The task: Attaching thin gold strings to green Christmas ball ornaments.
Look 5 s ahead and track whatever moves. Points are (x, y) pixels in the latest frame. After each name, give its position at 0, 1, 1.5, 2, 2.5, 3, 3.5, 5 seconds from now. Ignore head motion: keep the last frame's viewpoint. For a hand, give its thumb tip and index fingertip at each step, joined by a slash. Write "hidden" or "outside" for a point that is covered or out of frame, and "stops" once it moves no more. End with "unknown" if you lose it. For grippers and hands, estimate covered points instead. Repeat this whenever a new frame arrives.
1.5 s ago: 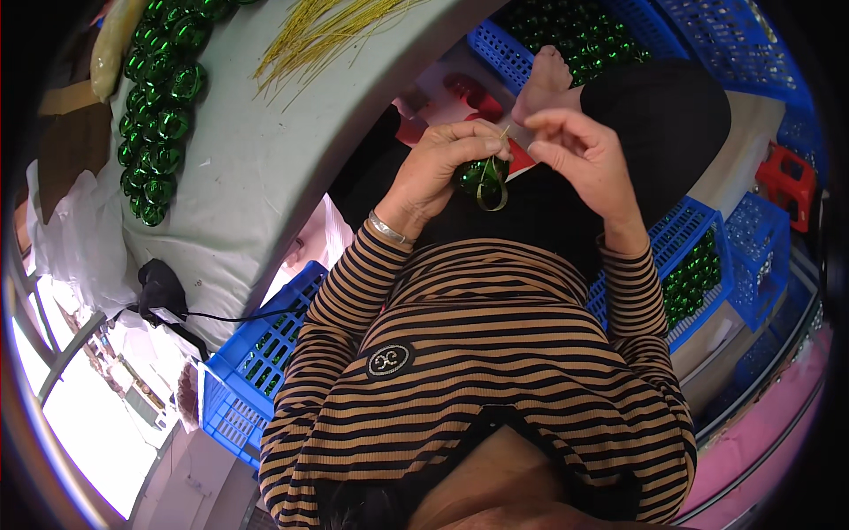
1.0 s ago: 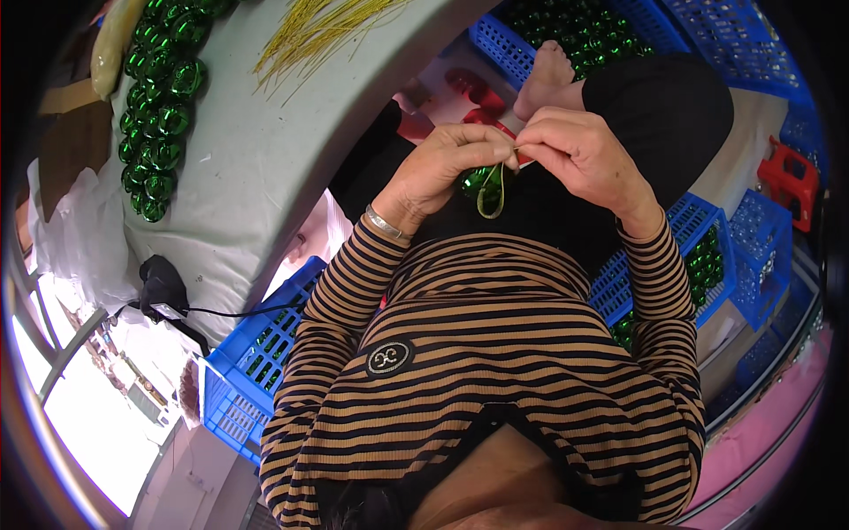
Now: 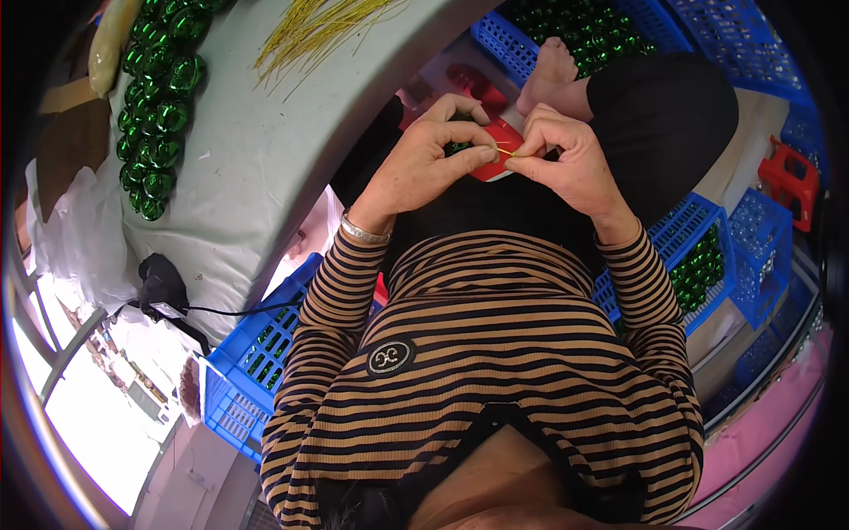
green ball ornament: (463, 140) (490, 26) hidden hidden hidden hidden hidden hidden
green ball ornament: hidden hidden (178, 72) (291, 107) (411, 115) (381, 115) (460, 125) (483, 148)
thin gold string: (504, 151) (568, 9) hidden hidden hidden hidden hidden hidden
thin gold string: hidden hidden hidden hidden hidden (404, 85) (507, 131) (509, 129)
left hand: (493, 157)/(492, 153) (476, 29)/(485, 0) (214, 46)/(180, 53) (223, 117)/(287, 64) (371, 93)/(410, 62) (373, 80)/(387, 77) (456, 125)/(457, 90) (495, 116)/(509, 116)
right hand: (512, 167)/(527, 161) (648, 40)/(672, 42) outside outside outside (429, 88)/(433, 86) (533, 169)/(535, 174) (525, 151)/(523, 155)

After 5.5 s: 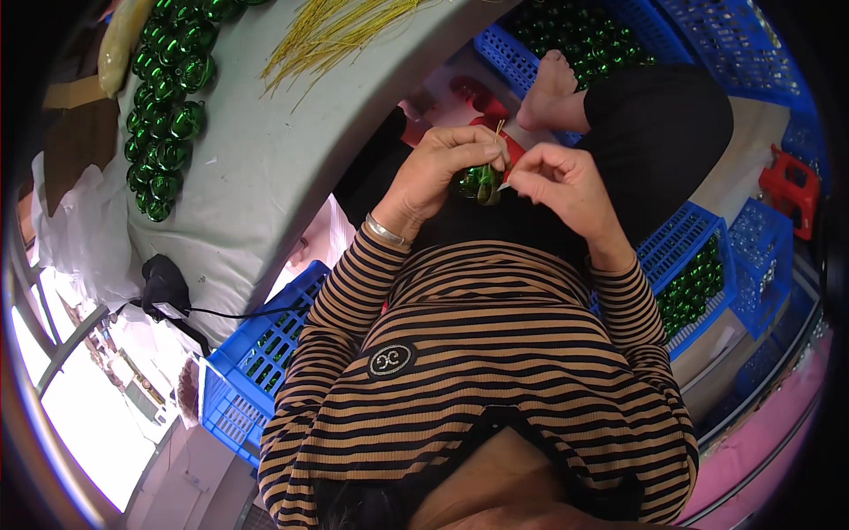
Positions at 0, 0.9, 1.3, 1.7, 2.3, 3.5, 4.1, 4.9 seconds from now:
green ball ornament: (478, 179) (487, 177) (464, 158) (465, 161) (463, 162) (435, 129) hidden hidden
green ball ornament: (195, 73) (195, 73) (195, 73) (195, 73) (195, 73) (195, 73) (185, 71) (406, 148)
thin gold string: (494, 166) (519, 148) (499, 154) (507, 174) (508, 174) (511, 102) hidden hidden
left hand: (497, 149)/(503, 163) (502, 152)/(507, 163) (492, 167)/(491, 165) (495, 177)/(494, 173) (495, 174)/(495, 170) (467, 123)/(469, 110) (211, 53)/(172, 47) (367, 143)/(400, 105)
right hand: (518, 173)/(515, 172) (526, 148)/(520, 148) (511, 164)/(509, 152) (509, 184)/(522, 183) (513, 185)/(527, 180) (554, 85)/(555, 87) (377, 8)/outside (450, 68)/(451, 75)

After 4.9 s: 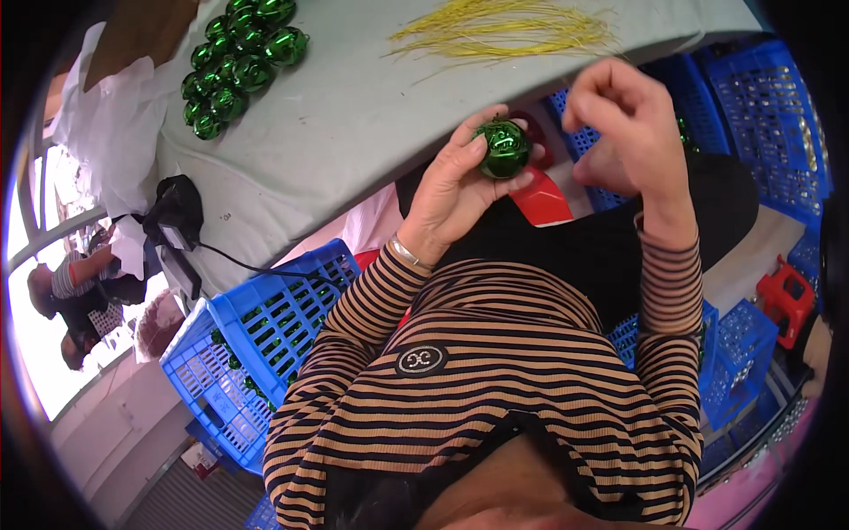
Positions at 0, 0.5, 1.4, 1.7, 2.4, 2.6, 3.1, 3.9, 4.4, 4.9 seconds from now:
green ball ornament: (501, 148) (553, 186) (546, 200) (545, 198) (533, 223) (535, 224) (540, 204) (519, 181) (519, 194) (520, 195)
thin gold string: hidden (588, 212) (573, 190) (571, 186) (558, 224) (558, 234) (593, 194) (588, 178) (583, 183) (578, 192)
left hand: (482, 127)/(508, 110) (547, 160)/(569, 153) (561, 158)/(572, 161) (558, 156)/(569, 158) (570, 205)/(571, 213) (578, 215)/(576, 222) (571, 191)/(571, 200) (554, 199)/(551, 198) (552, 213)/(548, 218) (552, 215)/(550, 216)
right hand: (579, 93)/(573, 99) (602, 237)/(601, 239) (597, 205)/(590, 198) (591, 203)/(588, 207) (603, 201)/(600, 188) (592, 213)/(588, 199) (600, 195)/(593, 198) (626, 176)/(619, 166) (617, 179)/(612, 156) (606, 186)/(600, 177)

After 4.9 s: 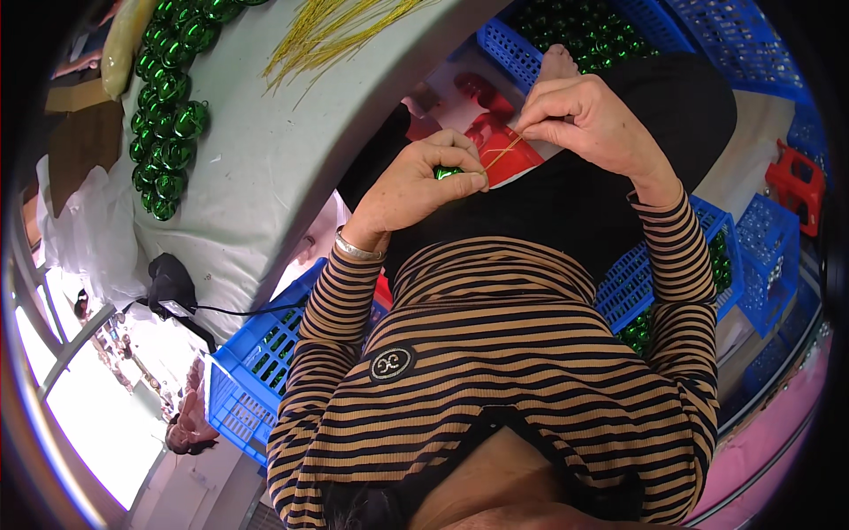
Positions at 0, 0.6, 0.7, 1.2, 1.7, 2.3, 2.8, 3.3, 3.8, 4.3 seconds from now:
green ball ornament: (450, 171) (451, 163) (473, 170) (462, 165) (465, 166) (458, 158) hidden hidden hidden hidden
green ball ornament: (191, 119) (191, 119) (191, 119) (191, 119) (191, 119) (191, 119) (185, 117) (262, 161) (427, 153) (420, 130)
thin gold string: (503, 151) (506, 165) (507, 154) (500, 170) (508, 175) (528, 158) hidden hidden hidden hidden
thin gold string: hidden hidden hidden hidden hidden hidden hidden hidden (419, 12) (427, 40)
left hand: (482, 185)/(483, 185) (485, 174)/(487, 172) (505, 183)/(506, 179) (488, 176)/(484, 167) (497, 186)/(496, 176) (491, 173)/(490, 163) (201, 95)/(178, 89) (224, 142)/(268, 119) (408, 142)/(437, 116) (391, 118)/(424, 93)
right hand: (531, 134)/(521, 127) (530, 170)/(522, 175) (503, 154)/(494, 156) (509, 176)/(514, 173) (505, 188)/(528, 179) (558, 153)/(581, 148) outside (380, 14)/(381, 8) outside (471, 77)/(472, 70)

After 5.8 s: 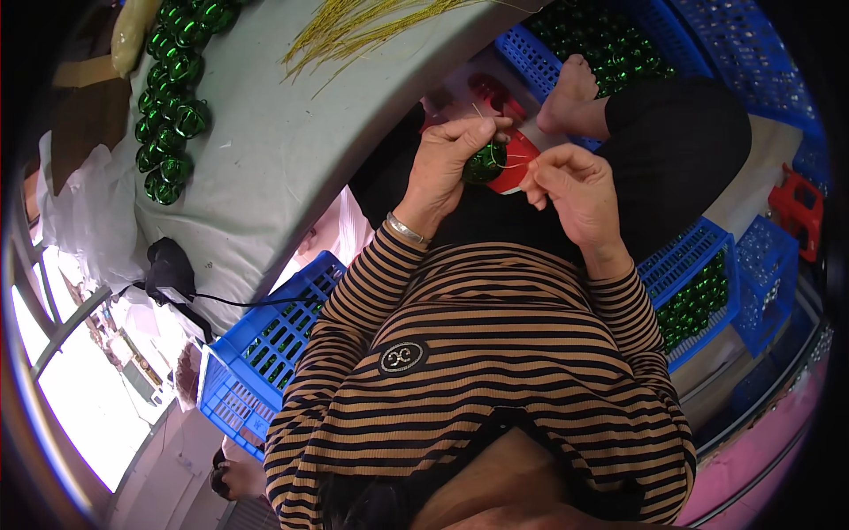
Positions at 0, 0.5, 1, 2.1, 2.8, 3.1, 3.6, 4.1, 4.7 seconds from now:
green ball ornament: (483, 159) (484, 164) (484, 205) (466, 163) (469, 164) (461, 156) hidden hidden hidden
green ball ornament: (192, 118) (192, 118) (192, 118) (192, 118) (192, 118) (192, 118) (191, 110) (268, 148) (484, 178)
thin gold string: (509, 158) (508, 149) (498, 208) (511, 173) (516, 175) (551, 167) hidden hidden hidden
left hand: (485, 121)/(501, 123) (495, 133)/(510, 138) (516, 184)/(508, 202) (496, 179)/(497, 170) (503, 184)/(503, 178) (502, 175)/(505, 163) (210, 97)/(187, 91) (227, 155)/(252, 103) (477, 180)/(492, 137)
right hand: (538, 172)/(528, 168) (521, 172)/(523, 173) (526, 172)/(513, 152) (518, 182)/(519, 175) (521, 188)/(543, 177) (594, 165)/(618, 159) outside (399, 4)/outside outside

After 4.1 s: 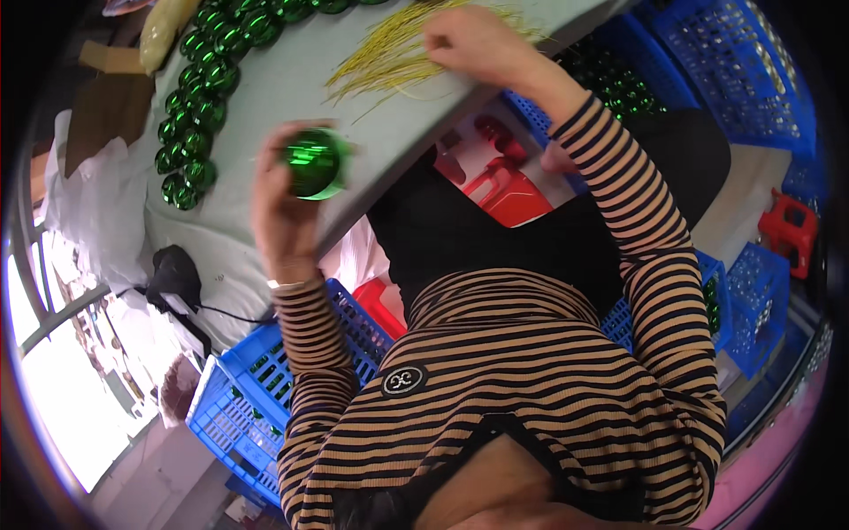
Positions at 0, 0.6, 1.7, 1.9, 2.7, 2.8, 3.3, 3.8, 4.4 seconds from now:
green ball ornament: (313, 163) (502, 209) (504, 176) (507, 177) (503, 188) (499, 187) (504, 188) (507, 197) (507, 195)
thin gold string: hidden hidden (553, 193) (554, 198) (515, 182) (514, 185) (525, 180) (532, 176) (523, 176)
left hand: (275, 163)/(298, 120) (497, 209)/(508, 173) (484, 152)/(510, 150) (487, 151)/(513, 151) (492, 154)/(507, 154) (489, 151)/(505, 149) (507, 159)/(520, 158) (510, 166)/(522, 165) (513, 167)/(524, 167)
right hand: (433, 47)/(434, 42) (432, 6)/(433, 12) (571, 213)/(567, 216) (571, 221)/(568, 224) (542, 208)/(537, 209) (546, 209)/(538, 207) (548, 186)/(542, 186) (557, 177)/(553, 178) (540, 192)/(535, 198)

